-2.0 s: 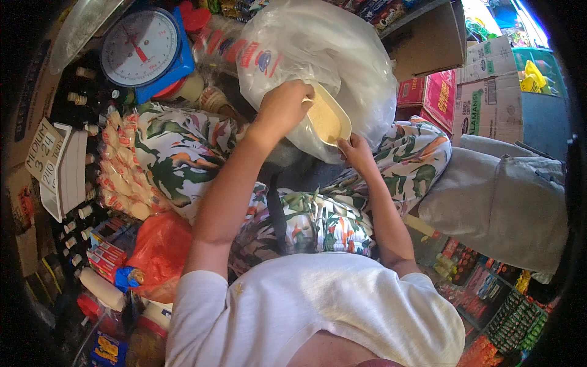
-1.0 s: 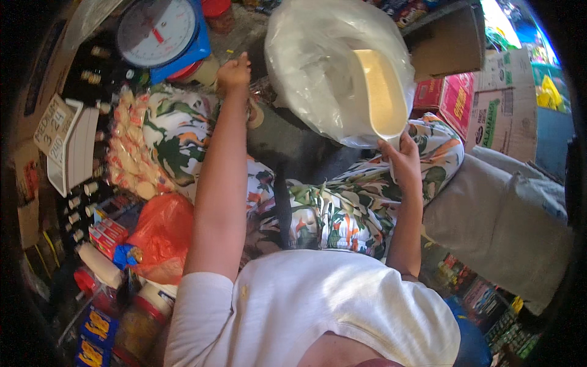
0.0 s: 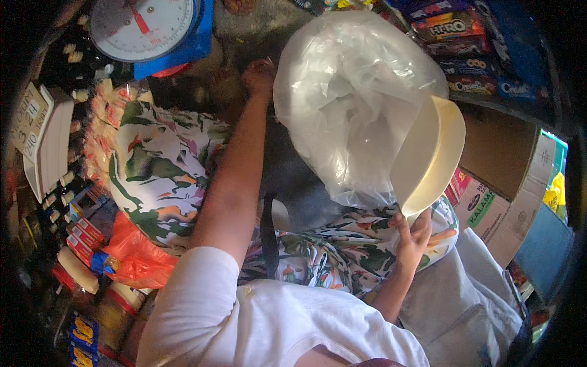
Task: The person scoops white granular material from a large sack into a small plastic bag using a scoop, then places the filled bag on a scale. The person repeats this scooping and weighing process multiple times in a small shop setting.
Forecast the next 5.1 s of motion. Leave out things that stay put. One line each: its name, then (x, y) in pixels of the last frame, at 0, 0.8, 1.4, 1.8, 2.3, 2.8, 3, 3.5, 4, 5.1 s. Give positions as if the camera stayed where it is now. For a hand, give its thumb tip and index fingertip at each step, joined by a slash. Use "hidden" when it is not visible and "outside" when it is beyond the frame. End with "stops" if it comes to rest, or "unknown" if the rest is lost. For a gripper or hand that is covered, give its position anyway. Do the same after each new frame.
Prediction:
cream plastic scoop: (429, 161) (421, 93) (447, 144) (455, 116) (415, 82) (449, 137) (445, 154) (436, 157) (441, 140) (431, 93)
small clear plastic bag with red print: (270, 66) (356, 163) (366, 115) (387, 140) (379, 135) (381, 111) (382, 109) (335, 101) (390, 98) hidden
left hand: (267, 61)/(270, 59) (345, 140)/(340, 140) (351, 98)/(376, 80) (380, 121)/(392, 106) (362, 121)/(378, 113) (376, 111)/(384, 91) (381, 110)/(392, 94) (382, 109)/(396, 92) (379, 109)/(395, 89) unknown
right hand: (400, 213)/(412, 198) (379, 158)/(397, 135) (429, 203)/(448, 181) (418, 152)/(428, 146) (388, 132)/(402, 120) (438, 196)/(460, 170) (445, 216)/(482, 178) (456, 205)/(482, 159) (468, 177)/(477, 127) (420, 149)/(423, 130)

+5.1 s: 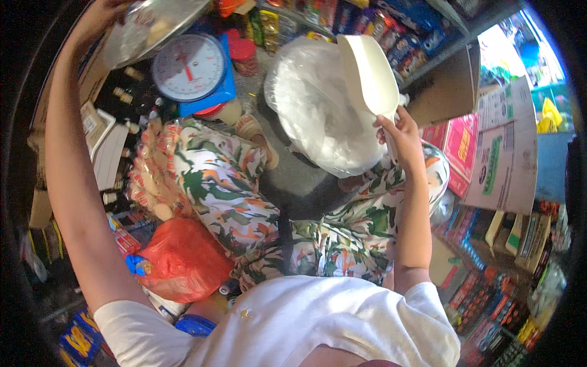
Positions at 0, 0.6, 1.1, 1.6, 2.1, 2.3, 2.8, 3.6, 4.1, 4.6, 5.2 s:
cream plastic scoop: (371, 78) (340, 131) (343, 134) (337, 117) (327, 125) (329, 122) (329, 120) (308, 131) (316, 124) (319, 126) (319, 131)
large translucent white plastic sack: (326, 106) (328, 109) (331, 111) (333, 112) (332, 117) (331, 115) (329, 116) (326, 121) (333, 120) (333, 123) (335, 129)
small clear plastic bag with red print: (138, 29) (173, 27) (173, 27) (173, 27) hidden hidden hidden hidden hidden hidden hidden
left hand: (127, 5)/outside (302, 121)/(297, 113) (293, 105)/(292, 98) (303, 120)/(296, 113) (294, 104)/(294, 97) (296, 106)/(290, 99) (291, 106)/(284, 99) (287, 102)/(282, 99) (289, 99)/(291, 92) (290, 101)/(286, 94) (304, 111)/(305, 108)
right hand: (379, 118)/(381, 108) (362, 142)/(364, 131) (367, 146)/(367, 131) (356, 133)/(357, 116) (351, 141)/(350, 121) (353, 139)/(350, 122) (353, 140)/(353, 127) (325, 148)/(331, 135) (324, 145)/(334, 127) (326, 146)/(337, 128) (322, 149)/(334, 132)

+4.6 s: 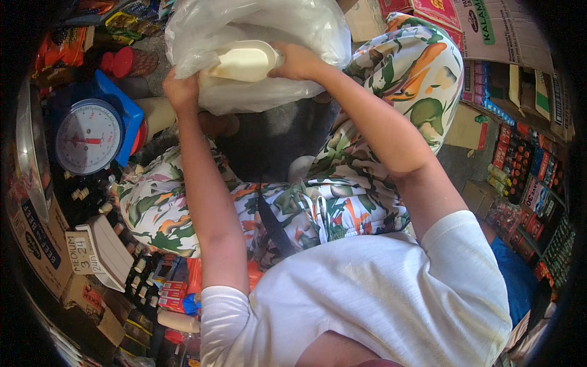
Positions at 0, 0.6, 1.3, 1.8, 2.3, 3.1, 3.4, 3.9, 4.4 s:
cream plastic scoop: (246, 61) (250, 67) (251, 67) (258, 52) (258, 60) (288, 36) (293, 51) (275, 65) (255, 63)
large translucent white plastic sack: (259, 48) (264, 53) (258, 55) (258, 51) (262, 52) (258, 63) (257, 63) (248, 59) (226, 63)
left hand: (196, 64)/(189, 61) (216, 63)/(217, 56) (212, 50)/(204, 51) (169, 62)/(176, 60) (204, 55)/(205, 42) (242, 55)/(222, 34) (207, 67)/(201, 59) (189, 54)/(193, 39) (149, 77)/(140, 62)
right hand: (268, 77)/(268, 48) (266, 82)/(268, 56) (273, 79)/(270, 51) (286, 66)/(281, 37) (286, 72)/(279, 47) (309, 52)/(320, 41) (314, 63)/(321, 40) (281, 71)/(287, 58) (293, 83)/(298, 59)

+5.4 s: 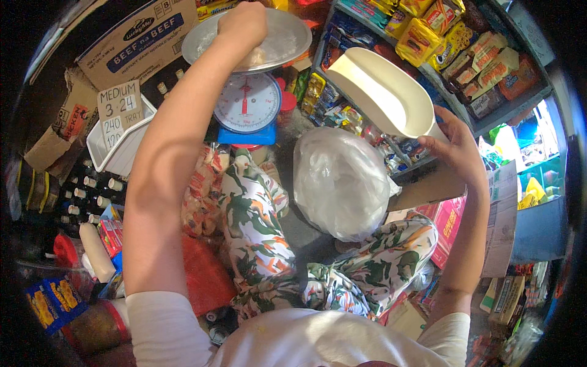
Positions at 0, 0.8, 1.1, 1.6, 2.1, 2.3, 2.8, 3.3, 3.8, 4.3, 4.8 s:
cream plastic scoop: (385, 94) outside outside (345, 141) (359, 210) (348, 193) (345, 199) (343, 186) (340, 176) (358, 185) (339, 185)
large translucent white plastic sack: (342, 183) (342, 183) (342, 183) (342, 183) (340, 182) (331, 178) (331, 178) (337, 181) (344, 184) (349, 189) (336, 187)
small clear plastic bag with red print: (254, 53) (269, 44) (268, 45) (253, 48) (236, 51) (236, 51) (236, 51) hidden hidden hidden hidden
left hand: (258, 29)/(252, 29) (267, 14)/(267, 14) (263, 13)/(266, 12) (267, 16)/(273, 13) (336, 182)/(333, 182) (299, 172)/(298, 170) (297, 164)/(294, 164) (307, 174)/(306, 175) (310, 181)/(311, 180) (316, 182)/(315, 174) (307, 163)/(297, 155)
right hand: (420, 138)/(427, 106) outside outside (414, 44)/(420, 33) (372, 224)/(377, 225) (360, 204)/(367, 210) (355, 205)/(361, 215) (363, 194)/(358, 206) (349, 186)/(343, 192) (365, 191)/(362, 201) (346, 193)/(338, 198)

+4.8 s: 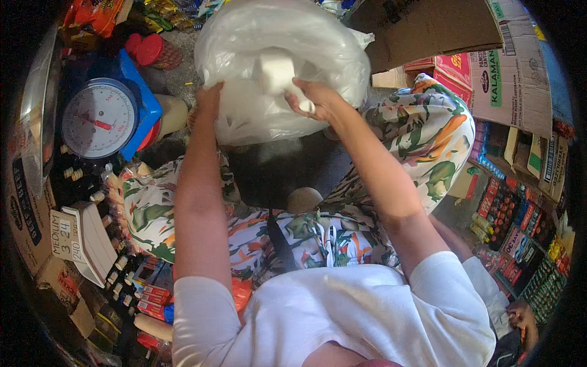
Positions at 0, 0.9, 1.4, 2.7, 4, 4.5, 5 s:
cream plastic scoop: (277, 74) (328, 82) (361, 90) (288, 108) hidden hidden (242, 55)
large translucent white plastic sack: (283, 72) (307, 60) (326, 88) (314, 133) hidden (231, 164) (295, 68)
left hand: (225, 77)/(212, 75) (237, 115)/(229, 115) (238, 111)/(228, 109) (230, 109)/(223, 98) unknown
right hand: (292, 78)/(287, 90) (360, 16)/(355, 5) (372, 102)/(385, 97) (312, 105)/(310, 104) (205, 71)/(205, 69) (189, 54)/(190, 50) (239, 73)/(241, 60)

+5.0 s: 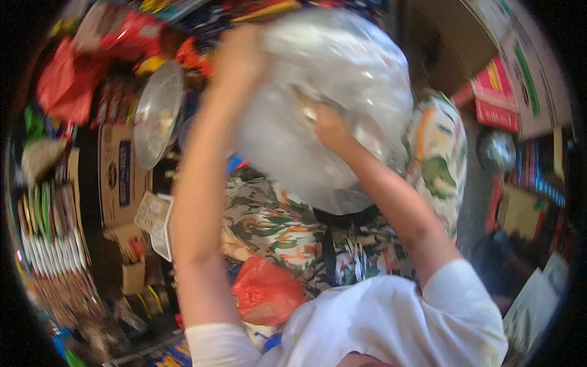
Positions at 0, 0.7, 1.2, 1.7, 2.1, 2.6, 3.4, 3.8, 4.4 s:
cream plastic scoop: (307, 107) (359, 131) (366, 107) (356, 105) (347, 113) (339, 116) (331, 119) (330, 119) (340, 107)
large translucent white plastic sack: (323, 108) (309, 125) stops
small clear plastic bag with red print: (160, 119) (153, 122) (212, 121) (295, 127) (308, 135) (312, 142) (316, 145) (315, 146) (309, 144)
left hand: (258, 52)/(254, 41) (135, 114)/(137, 120) (103, 99)/(109, 79) (305, 121)/(306, 96) (316, 129)/(315, 108) (318, 132)/(321, 112) (320, 133)/(322, 113) (320, 132)/(322, 114) (315, 132)/(316, 110)
right hand: (305, 119)/(307, 111) (386, 163)/(395, 144) (405, 147)/(410, 117) (413, 133)/(404, 90) (403, 127)/(383, 89) (397, 122)/(375, 88) (383, 119)/(356, 87) (381, 117)/(350, 85) (398, 112)/(370, 73)

